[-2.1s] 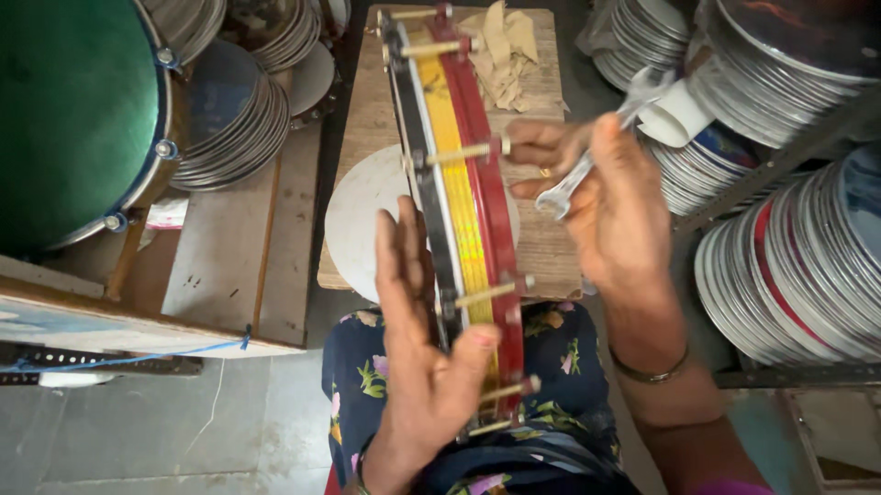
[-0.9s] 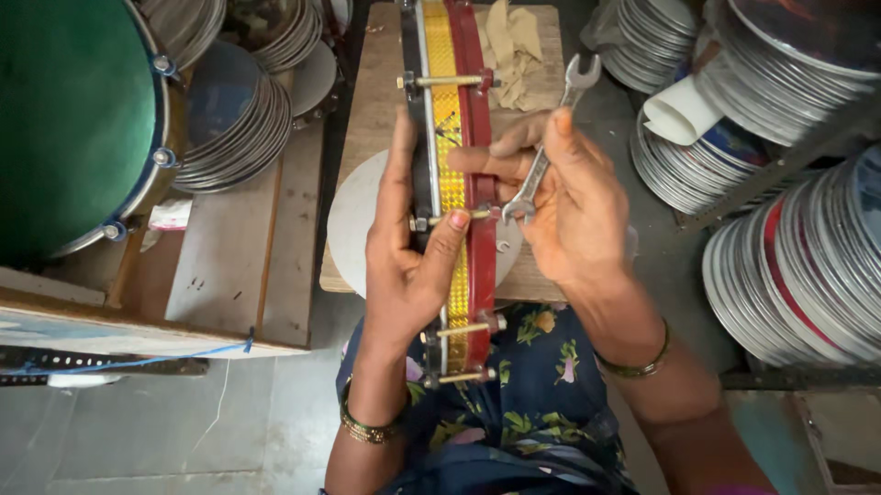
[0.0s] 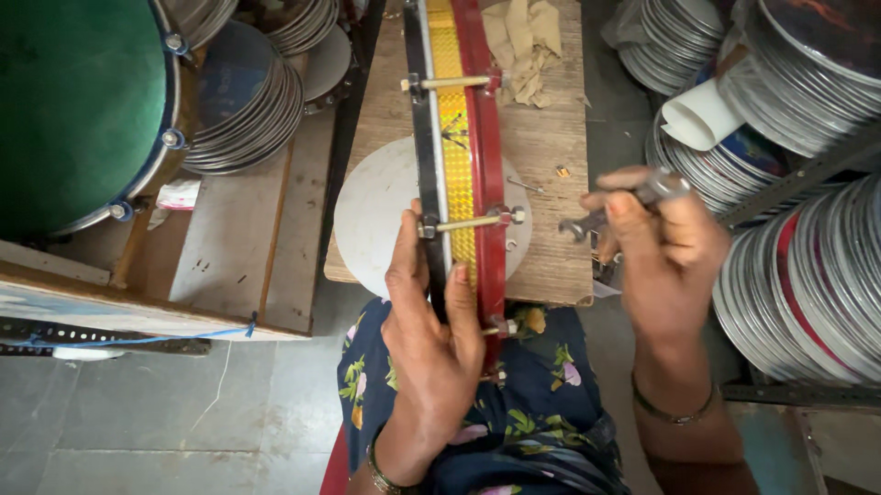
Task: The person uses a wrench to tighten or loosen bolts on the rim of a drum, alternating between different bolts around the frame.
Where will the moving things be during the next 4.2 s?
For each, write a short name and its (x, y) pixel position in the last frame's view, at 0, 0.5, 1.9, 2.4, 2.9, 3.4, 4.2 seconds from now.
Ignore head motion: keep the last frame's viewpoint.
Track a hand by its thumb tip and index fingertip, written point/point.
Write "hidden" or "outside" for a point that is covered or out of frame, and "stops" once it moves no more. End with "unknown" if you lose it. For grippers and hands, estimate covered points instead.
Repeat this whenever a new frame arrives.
silver open-ended wrench: (624, 206) (630, 260) (571, 164) (528, 315) (637, 269) (513, 424) (688, 254)
right hand: (618, 196)/(618, 170) (664, 284)/(712, 247) (584, 88)/(567, 97) (509, 238)/(491, 247) (680, 194)/(646, 216) (488, 414)/(491, 405) (746, 260)/(738, 233)

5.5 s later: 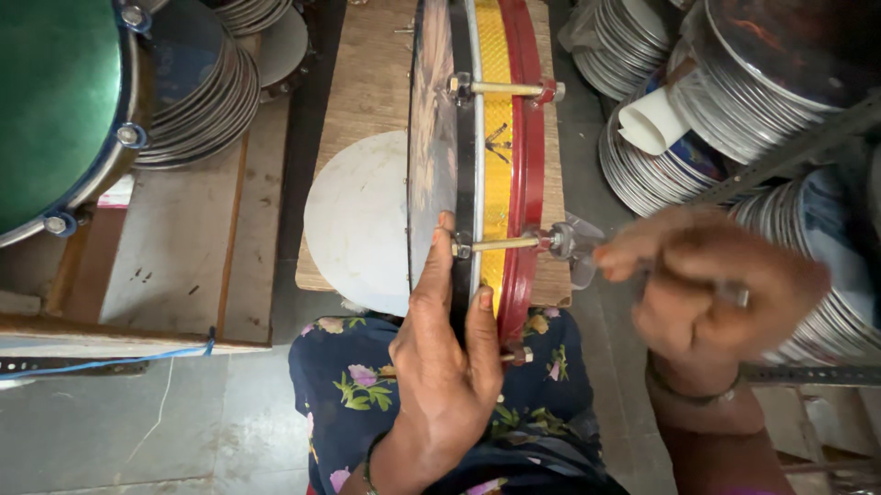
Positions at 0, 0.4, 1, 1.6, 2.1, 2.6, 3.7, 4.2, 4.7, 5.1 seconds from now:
silver open-ended wrench: (640, 265) (546, 186) (547, 344) (484, 260) (501, 250) (686, 250) (588, 172) (502, 277) (591, 244) (512, 250)
left hand: (477, 293)/(430, 235) (464, 290)/(419, 228) (457, 284)/(412, 226) (464, 282)/(410, 220) (462, 288)/(409, 225) (463, 291)/(413, 228) (468, 295)/(421, 234) (459, 285)/(408, 226) stops
right hand: (654, 245)/(661, 224) (550, 122)/(525, 128) (543, 271)/(522, 299) (476, 245)/(485, 241) (477, 235)/(482, 213) (736, 219)/(756, 206) (614, 120)/(612, 98) (508, 243)/(478, 257) (600, 238)/(595, 239) (513, 234)/(504, 226)

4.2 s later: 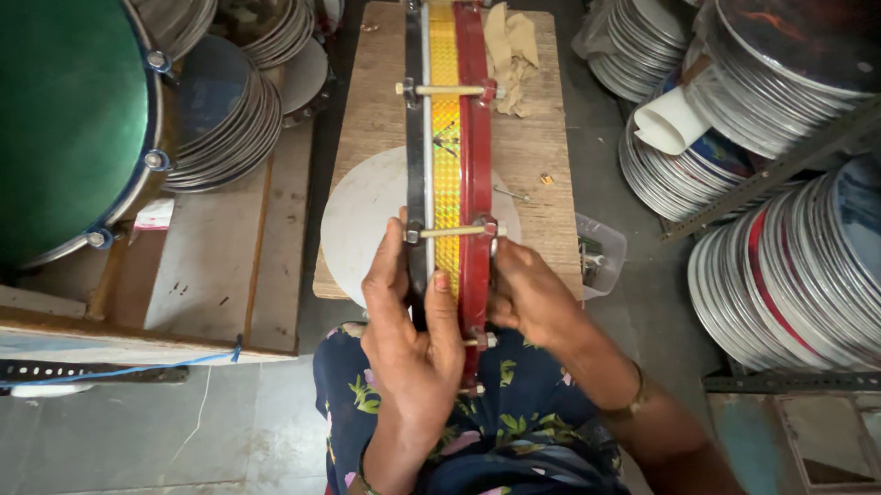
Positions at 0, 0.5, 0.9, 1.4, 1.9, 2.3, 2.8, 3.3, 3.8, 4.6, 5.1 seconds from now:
silver open-ended wrench: (494, 275) (580, 240) (513, 251) (658, 228) (628, 273) (601, 268) (643, 173) (583, 174) (607, 261) (633, 231) (507, 168)
left hand: (436, 277)/(386, 223) (438, 273)/(390, 220) (437, 273)/(388, 219) (441, 280)/(389, 218) (450, 282)/(401, 220) (455, 286)/(407, 225) (450, 280)/(396, 220) (447, 280)/(393, 219) stops
right hand: (498, 241)/(471, 256) (589, 233)/(585, 235) (512, 235)/(504, 228) (664, 230)/(656, 217) (668, 282)/(724, 263) (624, 254)/(670, 234) (664, 139)/(698, 117) (600, 137)/(616, 121) (618, 247)/(663, 230) (653, 199)/(708, 165) (514, 85)/(502, 85)

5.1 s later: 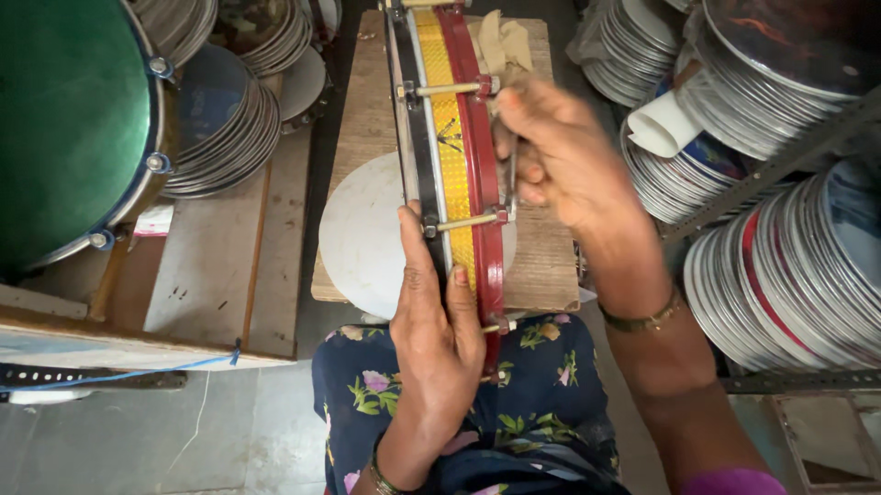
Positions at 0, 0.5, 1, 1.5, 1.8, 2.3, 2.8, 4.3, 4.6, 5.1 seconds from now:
silver open-ended wrench: (512, 162) (622, 211) (555, 149) (623, 182) (583, 215) (529, 137) (573, 241) (510, 171) (639, 204) (555, 242)
right hand: (520, 82)/(508, 83) (646, 186)/(669, 150) (575, 100)/(562, 83) (653, 157)/(671, 132) (600, 194)/(603, 174) (555, 74)/(536, 82) (594, 244)/(601, 237) (520, 112)/(501, 102) (666, 172)/(686, 155) (540, 269)/(549, 268)

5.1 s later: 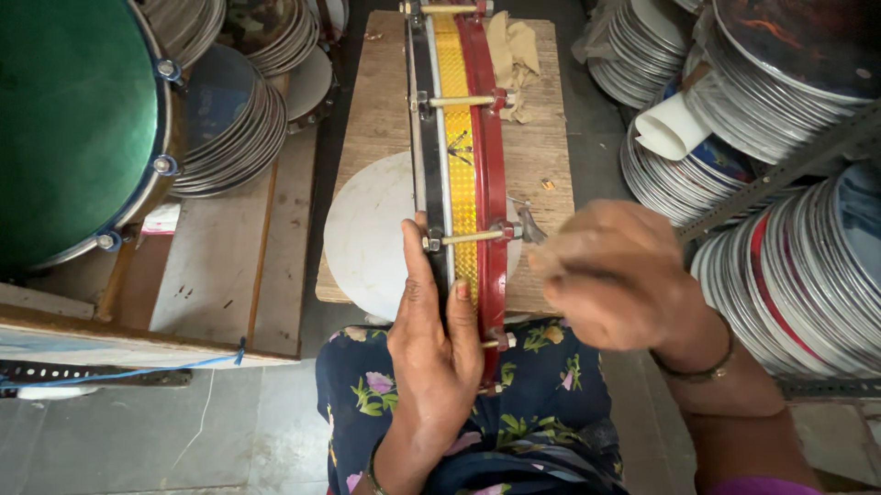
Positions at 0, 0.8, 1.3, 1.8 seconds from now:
silver open-ended wrench: (557, 250) (565, 252) (622, 185) (619, 226)
right hand: (542, 277)/(551, 277) (571, 266)/(582, 278) (646, 143)/(657, 120) (648, 204)/(674, 179)

